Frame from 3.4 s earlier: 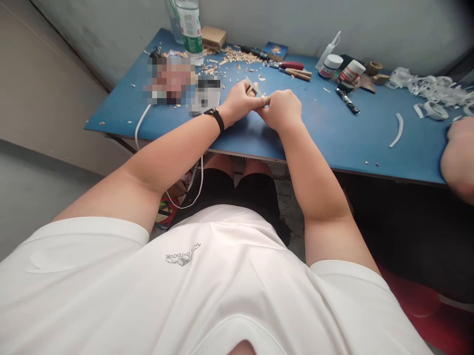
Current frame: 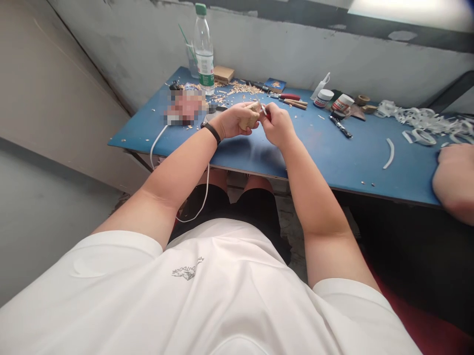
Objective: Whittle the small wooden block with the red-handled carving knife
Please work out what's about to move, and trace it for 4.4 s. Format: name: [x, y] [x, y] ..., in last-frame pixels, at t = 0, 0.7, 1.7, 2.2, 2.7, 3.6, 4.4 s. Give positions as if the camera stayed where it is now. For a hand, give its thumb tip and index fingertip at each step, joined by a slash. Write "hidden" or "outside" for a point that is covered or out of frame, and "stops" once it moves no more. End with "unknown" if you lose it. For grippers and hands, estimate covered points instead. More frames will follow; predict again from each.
red-handled carving knife: [264, 111] [256, 118] [259, 120] [259, 123] [259, 120] [257, 119] [264, 118]
left hand: [259, 118]/[261, 110] [261, 126]/[255, 123] [261, 125]/[253, 119] [262, 127]/[252, 121] [265, 127]/[253, 120] [261, 126]/[254, 120] [263, 113]/[254, 115]
right hand: [259, 114]/[256, 117] [252, 127]/[253, 128] [256, 124]/[259, 126] [262, 127]/[261, 130] [253, 129]/[252, 129] [254, 124]/[256, 127] [256, 120]/[260, 127]

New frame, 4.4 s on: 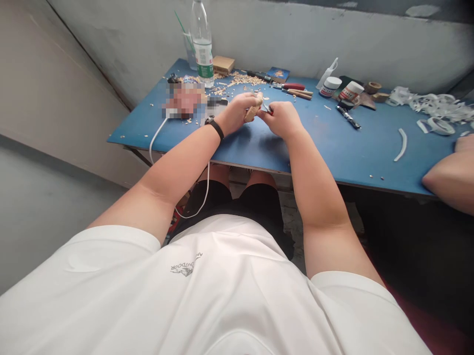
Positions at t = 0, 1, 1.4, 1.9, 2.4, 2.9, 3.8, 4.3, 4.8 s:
red-handled carving knife: [266, 109] [271, 104] [270, 105] [272, 102] [263, 108] [258, 109] [280, 92] [269, 104] [257, 113]
left hand: [264, 104]/[255, 106] [252, 84]/[264, 101] [257, 101]/[262, 99] [259, 112]/[263, 97] [260, 116]/[255, 109] [260, 117]/[253, 108] [261, 118]/[260, 101] [260, 119]/[262, 99] [259, 121]/[260, 109]
right hand: [257, 112]/[262, 119] [252, 101]/[261, 108] [248, 109]/[262, 109] [256, 103]/[264, 110] [256, 112]/[260, 119] [253, 119]/[253, 124] [259, 92]/[269, 109] [254, 104]/[260, 111] [249, 123]/[255, 124]

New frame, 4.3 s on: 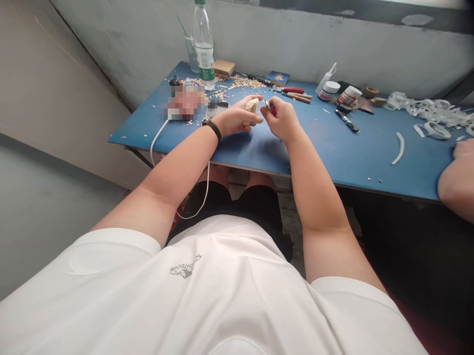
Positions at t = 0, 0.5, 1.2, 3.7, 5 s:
red-handled carving knife: [269, 106] [258, 116] [261, 116] stops
left hand: [261, 122]/[263, 102] [260, 124]/[261, 111] [259, 121]/[257, 111] unknown
right hand: [254, 107]/[260, 113] [250, 125]/[255, 126] [253, 121]/[260, 126] stops

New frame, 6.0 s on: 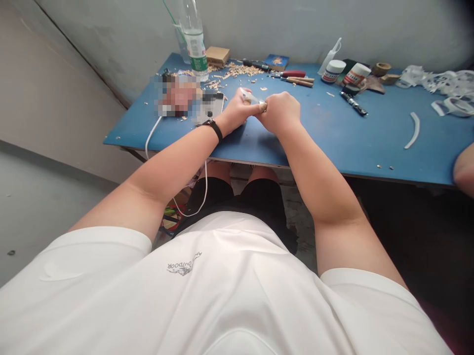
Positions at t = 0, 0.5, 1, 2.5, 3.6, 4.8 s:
small wooden block: [247, 96] [251, 97] [249, 98] [251, 100] [248, 99] [255, 102]
left hand: [265, 105]/[252, 97] [263, 108]/[256, 94] [266, 111]/[251, 99] [258, 113]/[256, 107] [259, 108]/[253, 101] [262, 112]/[258, 105]

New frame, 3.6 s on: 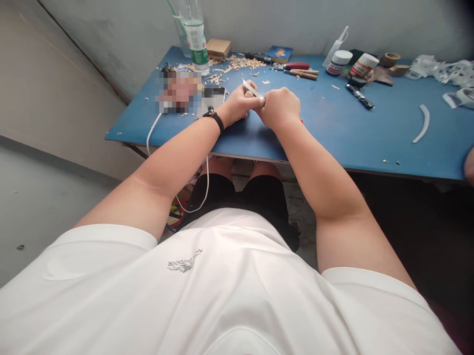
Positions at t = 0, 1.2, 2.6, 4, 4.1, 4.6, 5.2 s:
small wooden block: [250, 94] [257, 97] [255, 96] [259, 92] [259, 93] [255, 92] [254, 93]
red-handled carving knife: [261, 99] [263, 103] [264, 105] [275, 81] [273, 80] [260, 99] [260, 102]
left hand: [261, 103]/[255, 95] [264, 107]/[260, 100] [264, 111]/[260, 99] [260, 107]/[254, 91] [260, 108]/[258, 87] [262, 112]/[261, 95] [261, 107]/[260, 98]
right hand: [251, 101]/[263, 109] [252, 114]/[262, 114] [250, 115]/[259, 113] [254, 85]/[261, 95] [255, 86]/[263, 96] [256, 112]/[258, 110] [254, 108]/[257, 111]

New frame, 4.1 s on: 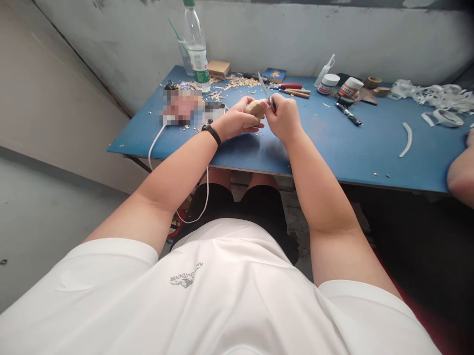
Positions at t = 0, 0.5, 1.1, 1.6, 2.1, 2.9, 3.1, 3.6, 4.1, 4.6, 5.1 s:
red-handled carving knife: [269, 99] [258, 115] [257, 118] [258, 116] [261, 112] [261, 117] [260, 117] [261, 118] [263, 118] [263, 114] [261, 118]
left hand: [258, 123]/[256, 104] [259, 127]/[258, 111] [258, 122]/[257, 114] [260, 120]/[256, 111] [262, 116]/[252, 110] [264, 121]/[251, 112] [266, 118]/[251, 112] [264, 116]/[263, 107] [261, 120]/[252, 115] [265, 117]/[253, 111] [265, 122]/[255, 116]
right hand: [253, 104]/[260, 112] [254, 127]/[255, 124] [252, 123]/[254, 126] [249, 121]/[254, 125] [253, 117]/[262, 124] [252, 124]/[258, 126] [255, 122]/[261, 122] [254, 125]/[260, 126] [260, 122]/[264, 126] [254, 119]/[263, 123] [254, 126]/[258, 128]

